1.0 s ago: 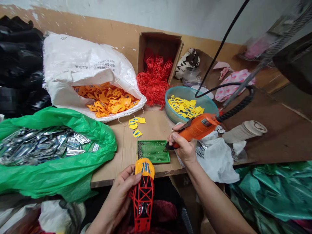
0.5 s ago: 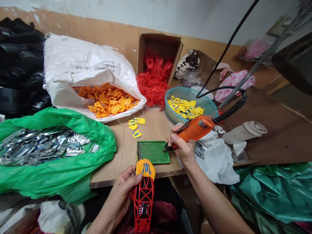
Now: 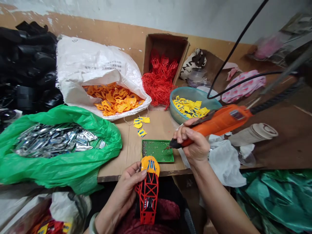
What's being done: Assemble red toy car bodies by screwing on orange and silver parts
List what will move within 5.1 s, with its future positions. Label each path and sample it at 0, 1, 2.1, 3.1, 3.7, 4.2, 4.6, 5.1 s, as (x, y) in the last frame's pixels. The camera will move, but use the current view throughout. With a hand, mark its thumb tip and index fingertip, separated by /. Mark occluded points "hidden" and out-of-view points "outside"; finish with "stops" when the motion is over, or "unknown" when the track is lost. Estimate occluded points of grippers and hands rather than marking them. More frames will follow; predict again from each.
red toy car with orange hood: (149, 189) (145, 189) (144, 192) (143, 190) (141, 191) (134, 189) (116, 175) (94, 170)
orange electric screwdriver: (214, 125) (185, 132) (183, 134) (183, 135) (183, 137) (175, 127) (154, 82) (154, 82)
left hand: (149, 172)/(148, 165) (144, 172)/(146, 165) (144, 171)/(146, 167) (143, 171)/(144, 166) (144, 171)/(144, 165) (135, 169)/(136, 163) (115, 171)/(117, 154) (89, 181)/(95, 153)
right hand: (185, 130)/(187, 124) (159, 144)/(160, 136) (156, 147)/(158, 139) (156, 151)/(156, 142) (154, 153)/(156, 146) (151, 140)/(152, 134) (155, 129)/(168, 113) (95, 156)/(95, 150)

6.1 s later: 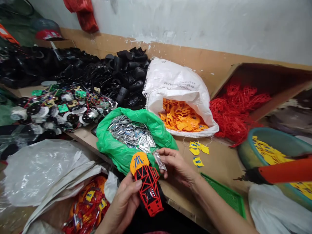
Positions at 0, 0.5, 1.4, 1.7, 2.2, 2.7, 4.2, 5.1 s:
red toy car with orange hood: (147, 184) (167, 188) (179, 183) (178, 183) (186, 179) (197, 178) (194, 190) (209, 199)
orange electric screwdriver: (285, 172) (285, 172) (285, 172) (285, 172) (285, 172) (285, 172) outside outside
silver side trim piece: (159, 161) (181, 175) (187, 178) (187, 176) (196, 180) (205, 179) (195, 188) (209, 196)
left hand: (143, 178)/(146, 166) (166, 183)/(165, 171) (180, 180)/(175, 167) (180, 182)/(175, 169) (188, 179)/(183, 164) (213, 185)/(200, 172) (203, 186)/(196, 179) (219, 193)/(211, 188)
right hand: (157, 157)/(155, 154) (182, 171)/(176, 168) (188, 181)/(181, 175) (187, 180)/(181, 172) (198, 186)/(190, 173) (207, 191)/(201, 175) outside/(310, 166) (293, 204)/(291, 200)

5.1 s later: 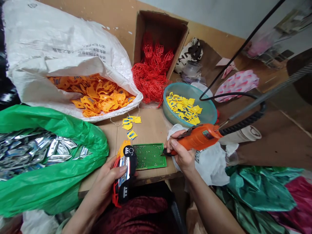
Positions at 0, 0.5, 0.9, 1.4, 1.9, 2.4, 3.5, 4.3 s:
red toy car with orange hood: (124, 174) (122, 174) (114, 175) (113, 175) (114, 174) (115, 170) (117, 169) (113, 168)
orange electric screwdriver: (195, 138) (204, 136) (167, 124) (136, 124) (142, 128) (181, 128) (193, 136) (160, 131)
silver side trim piece: (124, 170) (123, 172) (116, 172) (115, 171) (117, 170) (118, 167) (119, 166) (117, 164)
left hand: (128, 165)/(132, 159) (127, 167)/(130, 159) (118, 167)/(120, 162) (117, 166)/(120, 160) (118, 166)/(120, 158) (121, 163)/(122, 154) (121, 161)/(122, 155) (117, 159)/(119, 152)
right hand: (173, 140)/(174, 137) (178, 138)/(179, 133) (151, 133)/(150, 126) (127, 136)/(129, 129) (125, 141)/(130, 135) (152, 134)/(154, 128) (173, 136)/(175, 133) (136, 142)/(137, 134)

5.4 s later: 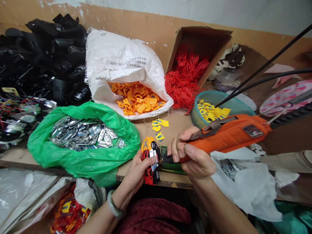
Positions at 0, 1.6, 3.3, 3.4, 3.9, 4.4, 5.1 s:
red toy car with orange hood: (151, 161) (146, 156) (169, 170) (170, 170) (170, 167) (157, 166) (150, 157)
orange electric screwdriver: (220, 137) (206, 99) stops
silver side trim piece: hidden hidden hidden (226, 164) (199, 167) (164, 157) (160, 160)
left hand: (156, 156)/(154, 147) (156, 152)/(146, 141) (174, 167)/(162, 150) (173, 166)/(163, 152) (172, 163)/(167, 153) (163, 163)/(157, 151) (156, 157)/(151, 150)
right hand: (187, 145)/(185, 139) (167, 155)/(182, 130) (229, 162)/(221, 160) (232, 162)/(226, 163) (206, 165)/(196, 162) (163, 158)/(163, 143) (157, 156)/(157, 151)

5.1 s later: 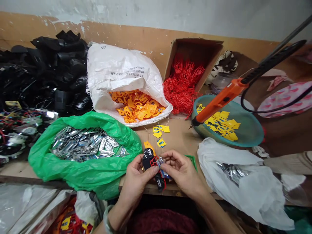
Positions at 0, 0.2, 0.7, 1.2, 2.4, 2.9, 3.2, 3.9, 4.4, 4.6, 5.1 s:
silver side trim piece: (163, 168) (161, 171) (157, 169) (165, 164) (159, 166) (159, 166) (158, 166) (157, 167) (157, 167) (156, 168) (153, 173)
left hand: (159, 166)/(153, 158) (159, 165)/(153, 160) (156, 162)/(150, 158) (160, 163)/(154, 159) (159, 166)/(152, 163) (159, 165)/(152, 164) stops
right hand: (160, 164)/(159, 158) (158, 168)/(156, 165) (161, 174)/(153, 164) (168, 165)/(162, 162) (164, 168)/(159, 162) (165, 170)/(160, 161) (164, 171)/(159, 161) (163, 175)/(157, 164) (162, 173)/(156, 164) (161, 175)/(155, 166) (157, 182)/(150, 172)

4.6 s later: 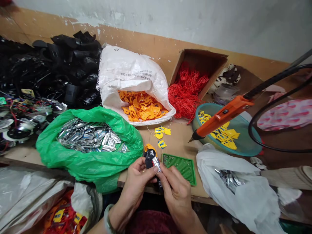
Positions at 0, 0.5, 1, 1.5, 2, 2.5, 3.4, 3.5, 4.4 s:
red toy car with orange hood: (153, 166) (151, 165) (148, 174) (151, 173) (154, 173) stops
orange electric screwdriver: (221, 118) (221, 118) (221, 118) (243, 129) (237, 146) (232, 146) (220, 135) (212, 134) (191, 136)
silver side trim piece: (156, 165) (154, 170) (147, 171) (150, 170) (150, 166) stops
left hand: (160, 165)/(154, 164) (160, 166)/(154, 164) (150, 167)/(146, 165) (154, 167)/(150, 164) (157, 168)/(152, 163) (159, 168)/(154, 163) (158, 168)/(155, 165) stops
right hand: (161, 173)/(156, 164) (157, 178)/(151, 168) (201, 122)/(222, 112) (210, 134)/(215, 127) (207, 143)/(208, 141) (204, 144)/(206, 142) (188, 140)/(185, 137) (182, 139)/(180, 139) (165, 144)/(166, 139)

